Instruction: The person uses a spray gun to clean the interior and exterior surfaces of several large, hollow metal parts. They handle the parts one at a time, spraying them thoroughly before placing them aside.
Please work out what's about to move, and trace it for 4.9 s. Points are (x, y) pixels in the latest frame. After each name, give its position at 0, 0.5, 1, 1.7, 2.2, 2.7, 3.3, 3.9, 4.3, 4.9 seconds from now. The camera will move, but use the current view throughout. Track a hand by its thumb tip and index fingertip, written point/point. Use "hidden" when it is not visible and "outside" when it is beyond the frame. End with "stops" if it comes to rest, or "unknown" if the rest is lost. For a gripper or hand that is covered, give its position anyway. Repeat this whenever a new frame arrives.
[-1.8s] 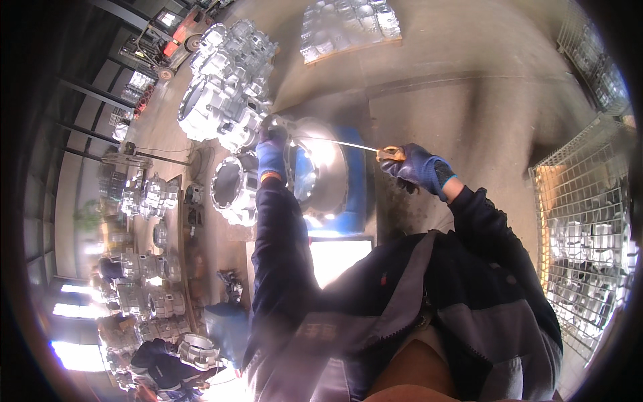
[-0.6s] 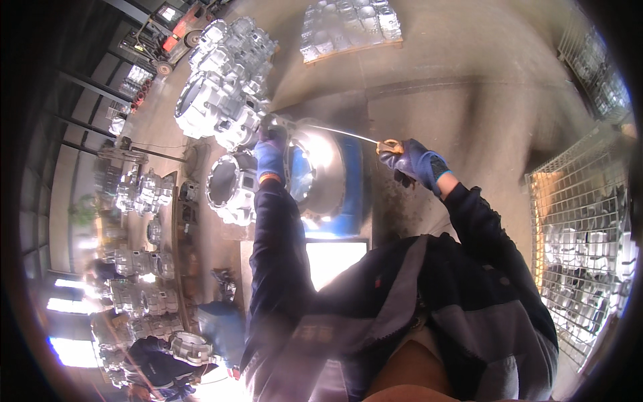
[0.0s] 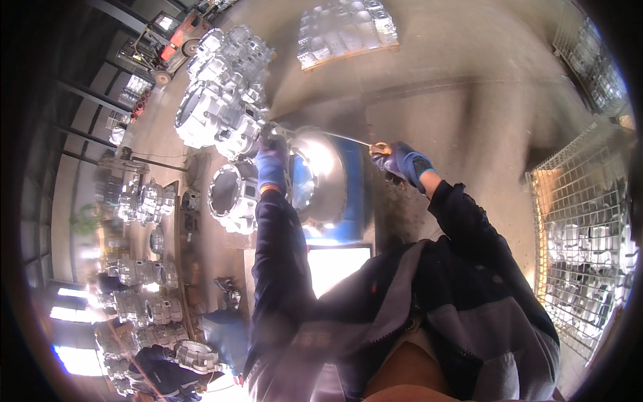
orange spray gun with long nozzle: (379, 149) (384, 148) (384, 152) (383, 156) (394, 163) (391, 168) (402, 189) (409, 202) (410, 177) (377, 163)
round hollow aluminum housing: (305, 179) (306, 178) (306, 178) (305, 178) (306, 179) (305, 179) (308, 177) (305, 173) (303, 179) (315, 212)
left hand: (278, 137)/(272, 128) (277, 136)/(277, 132) (280, 138)/(275, 127) (266, 135)/(268, 126) (276, 143)/(271, 130) (274, 141)/(268, 127) (274, 137)/(268, 126) (279, 137)/(271, 128) (272, 145)/(256, 135) (289, 257)/(284, 255)
right hand: (375, 163)/(372, 156) (380, 157)/(378, 152) (377, 160)/(375, 156) (385, 168)/(380, 161) (386, 175)/(387, 172) (391, 184)/(389, 177) (396, 198)/(395, 194) (424, 223)/(408, 211) (408, 182)/(409, 189) (377, 176)/(383, 173)

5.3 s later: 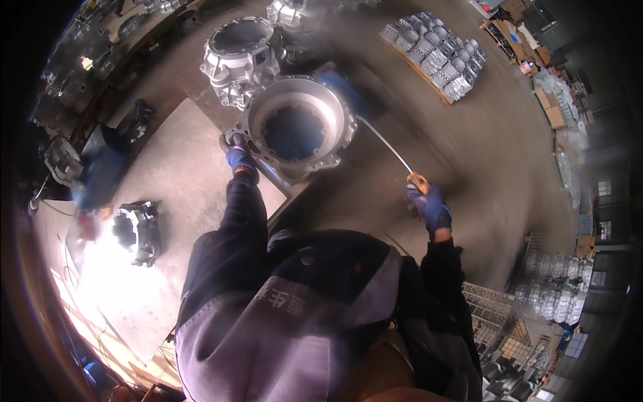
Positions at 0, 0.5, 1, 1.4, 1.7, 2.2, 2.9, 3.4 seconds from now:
orange spray gun with long nozzle: (416, 180) (408, 238) (406, 237) (386, 198) (373, 190) (384, 196) (377, 173) (366, 192)
round hollow aluminum housing: (295, 126) (296, 125) (288, 122) (246, 129) (221, 145) (208, 31) (238, 18) (235, 29)
left hand: (237, 133)/(223, 135) (320, 160)/(316, 147) (314, 163)/(307, 150) (243, 142)/(240, 132) (215, 148)/(213, 145) (211, 41)/(204, 37) (271, 36)/(268, 21) (220, 203)/(222, 201)
right hand: (407, 186)/(408, 184) (411, 251)/(406, 238) (405, 239)/(396, 238) (381, 198)/(375, 199) (370, 184)/(365, 187) (371, 190)/(365, 193) (378, 182)/(369, 183) (371, 202)/(361, 195)

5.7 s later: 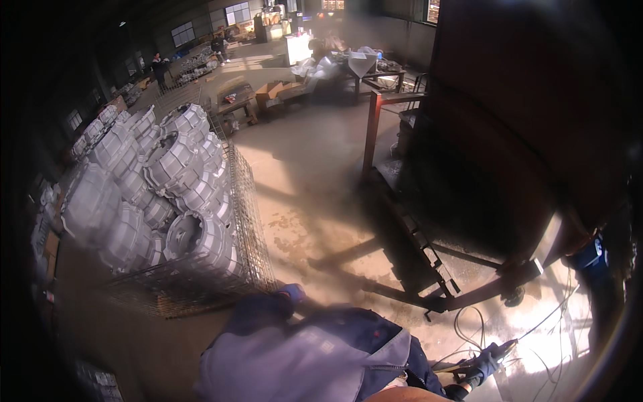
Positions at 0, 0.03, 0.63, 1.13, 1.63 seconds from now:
orange spray gun with long nozzle: (504, 348) (505, 346) (549, 283) hidden hidden
left hand: (304, 296)/(302, 296) (303, 298)/(301, 299) (364, 226)/(363, 229) (362, 223)/(359, 224) (378, 217)/(375, 218)
right hand: (488, 338)/(499, 337) (489, 330)/(500, 329) (472, 233)/(484, 232) (450, 195)/(458, 193) (466, 188)/(474, 189)

